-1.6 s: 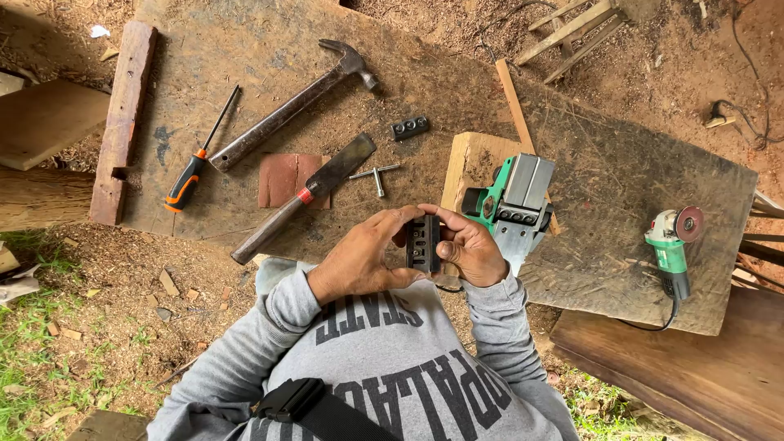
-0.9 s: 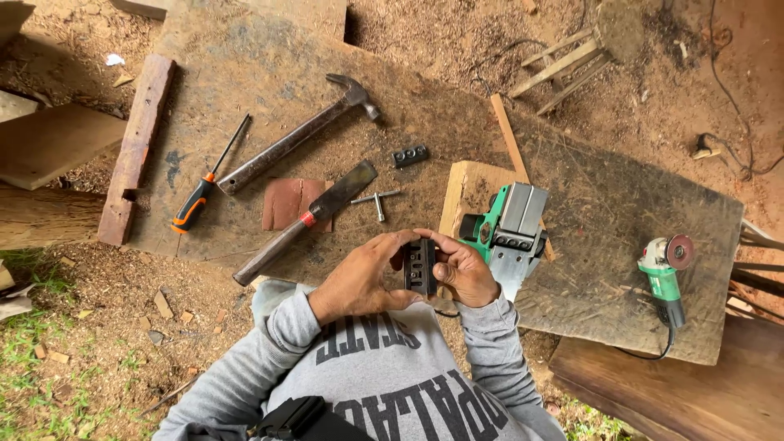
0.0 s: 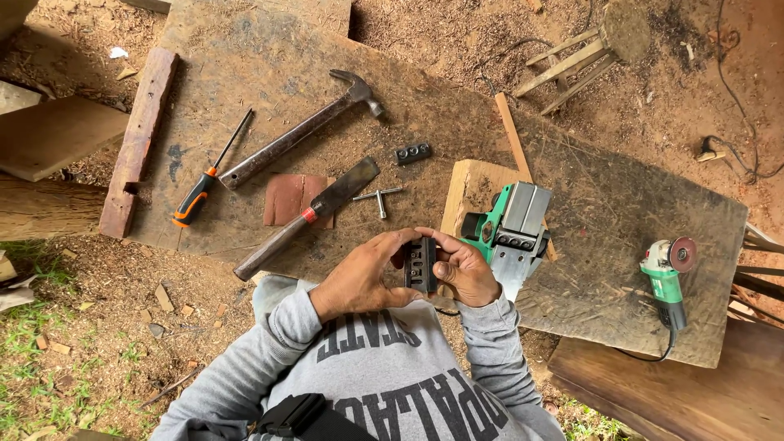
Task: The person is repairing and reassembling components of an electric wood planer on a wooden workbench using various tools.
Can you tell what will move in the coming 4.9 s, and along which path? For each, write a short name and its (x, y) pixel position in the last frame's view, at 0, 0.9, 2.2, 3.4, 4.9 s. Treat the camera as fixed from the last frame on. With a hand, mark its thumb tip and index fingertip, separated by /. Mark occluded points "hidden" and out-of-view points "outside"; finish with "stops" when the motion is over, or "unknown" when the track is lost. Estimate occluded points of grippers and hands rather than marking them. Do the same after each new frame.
black plastic blade-setting block: (421, 266) (400, 229) (398, 268) (398, 268) (434, 304)
slotted metal planer blade: (416, 265) (377, 253) (422, 301) (348, 276) (364, 258)
left hand: (415, 300)/(418, 230) (370, 272)/(382, 245) (403, 302)/(412, 307) (341, 280)/(346, 281) (361, 262)/(358, 264)
right hand: (437, 266)/(419, 231) (391, 231)/(401, 215) (430, 295)/(425, 293) (410, 306)/(410, 282) (433, 329)/(449, 289)

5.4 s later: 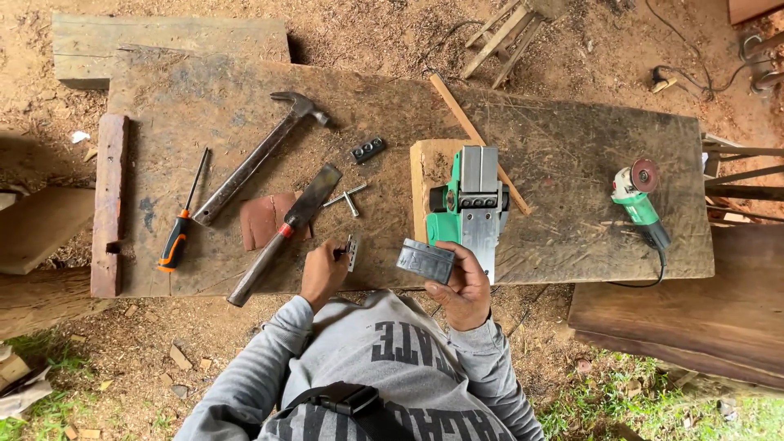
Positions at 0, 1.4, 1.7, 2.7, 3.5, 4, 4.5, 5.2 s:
black plastic blade-setting block: (425, 261) (450, 266) (469, 255) (479, 254) (487, 246) (482, 253) (491, 239) (483, 254)
wide chisel with red-collared wooden handle: (285, 230) (285, 230) (303, 209) (434, 253) (444, 260) (440, 250) (453, 273) (442, 252)
left hand: (347, 254)/(341, 251) (343, 201)/(325, 176) (323, 202)/(302, 188) (446, 249)/(437, 238) (457, 269)/(440, 263) (452, 255)/(438, 246) (466, 277)/(445, 271) (455, 255)/(436, 247)
right hand: (427, 285)/(440, 245) (482, 250)/(445, 234) (508, 248)/(469, 224) (527, 258)/(488, 221) (542, 255)/(502, 216) (538, 262)/(497, 222) (547, 246)/(505, 206) (534, 259)/(493, 223)

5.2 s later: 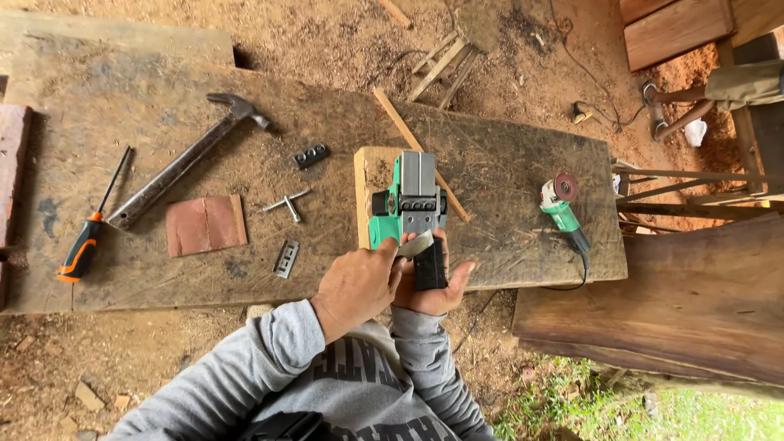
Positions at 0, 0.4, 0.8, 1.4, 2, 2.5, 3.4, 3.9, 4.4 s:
black plastic blade-setting block: (429, 263) (430, 252) (431, 266) (428, 253) (428, 269) (428, 256) (424, 258) (429, 258) (401, 267)
wide chisel with red-collared wooden handle: (390, 262) (397, 279) (390, 265) (399, 287) (388, 264) (396, 288) (394, 284) (373, 265) (361, 257)
left hand: (402, 265)/(384, 258) (409, 284)/(392, 276) (403, 268)/(385, 262) (408, 289)/(393, 282) (401, 264)/(381, 260) (409, 291)/(389, 283) (399, 287)/(380, 281) (383, 277)/(373, 271) (392, 268)/(382, 256)
right hand: (476, 266)/(437, 234) (479, 255)/(440, 223) (480, 271)/(440, 235) (478, 258)/(438, 223) (478, 276)/(437, 242) (480, 266)/(439, 228) (480, 265)/(433, 230) (479, 264)/(432, 230) (435, 250)/(390, 230)

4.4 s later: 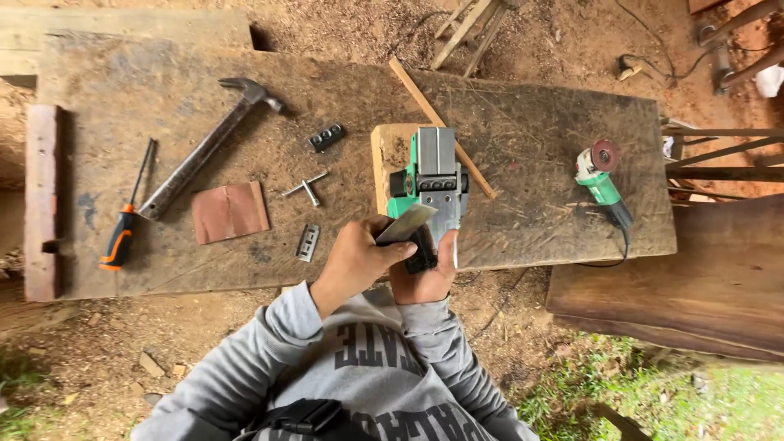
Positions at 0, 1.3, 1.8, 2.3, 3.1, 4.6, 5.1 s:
black plastic blade-setting block: (421, 250) (413, 265) (428, 252) (404, 262) (373, 272) (293, 249) (361, 260)
wide chisel with red-collared wooden handle: (379, 241) (373, 253) (360, 239) (315, 264) (302, 291) (250, 303) (241, 179)
left hand: (411, 252)/(401, 239) (411, 262)/(402, 258) (384, 234)/(374, 233) (325, 260)/(313, 262) (302, 291)/(297, 291) (250, 306)/(237, 289) (251, 171)/(247, 172)
right hand: (458, 232)/(411, 211) (433, 281)/(418, 227) (451, 244)/(437, 223) (414, 254)/(402, 231) (370, 259)/(365, 244) (296, 238)/(287, 234) (361, 254)/(353, 235)

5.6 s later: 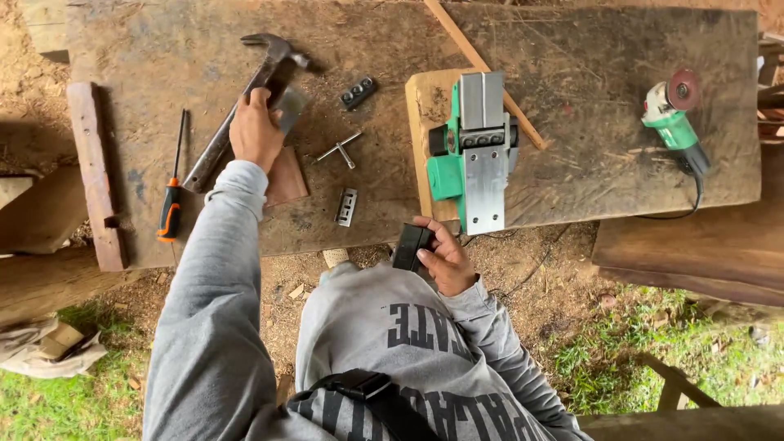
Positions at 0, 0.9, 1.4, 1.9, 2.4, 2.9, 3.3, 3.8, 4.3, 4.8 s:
black plastic blade-setting block: (412, 247) (242, 219) (223, 205) (240, 203) (229, 198) (260, 209) (278, 220) (430, 222) (485, 193) (488, 186)
wide chisel with red-collared wooden handle: (272, 130) (254, 163) stops
reddish-brown sandpaper sheet: (282, 179) (282, 179) (269, 187) (276, 194) (277, 210) (277, 190) (280, 205) (466, 216) (503, 179) (523, 158)
left hand: (282, 111)/(269, 99) (246, 222)/(230, 217) (230, 200)/(211, 194) (248, 210)/(232, 200) (238, 191)/(220, 189) (273, 211)/(257, 205) (289, 225)/(272, 210) (439, 235)/(435, 212) (495, 197)/(476, 204) (496, 193)/(486, 202)
right hand: (420, 253)/(418, 219) (309, 190)/(287, 144) (309, 205)/(295, 166) (297, 182)/(293, 160) (311, 210)/(303, 190) (296, 214)/(290, 179) (302, 210)/(294, 189) (479, 225)/(484, 197) (492, 205)/(512, 165) (516, 170)/(515, 144)

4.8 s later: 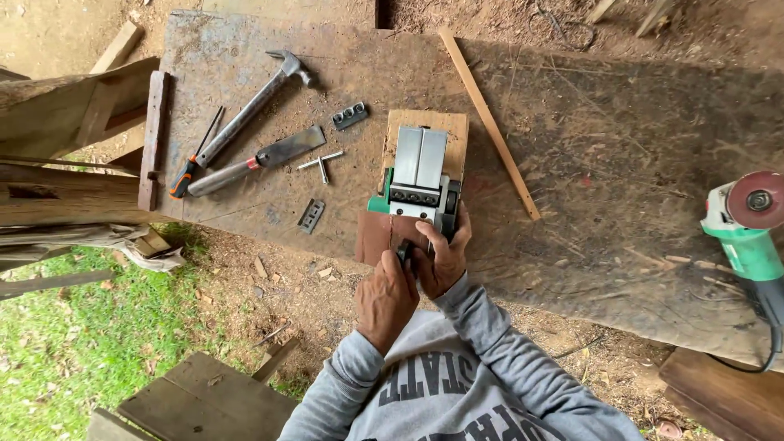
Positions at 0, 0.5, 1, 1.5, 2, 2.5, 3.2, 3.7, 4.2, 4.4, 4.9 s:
black plastic blade-setting block: (404, 252) (407, 226) (404, 263) (407, 239) (403, 254) (410, 251) (403, 270) (409, 243) (399, 277) (408, 236) (399, 267)
reddish-brown sandpaper sheet: (392, 239) (379, 234) (385, 244) (374, 244) (378, 241) (376, 248) (379, 252) (370, 243) (375, 254) (371, 246) (374, 247)
left hand: (410, 262)/(395, 267) (413, 236)/(399, 241) (410, 263)/(393, 258) (411, 248)/(396, 231) (412, 259)/(393, 262) (410, 260)/(399, 252) (405, 281)/(393, 284) (405, 254)/(397, 257) (400, 288)/(388, 291) (408, 249)/(398, 251) (399, 278)/(388, 281)
right hand: (418, 247)/(424, 220) (410, 248)/(419, 224) (411, 244)/(419, 220) (411, 246)/(421, 223) (412, 249)/(415, 228) (413, 252)/(422, 230) (406, 248)/(417, 232) stops

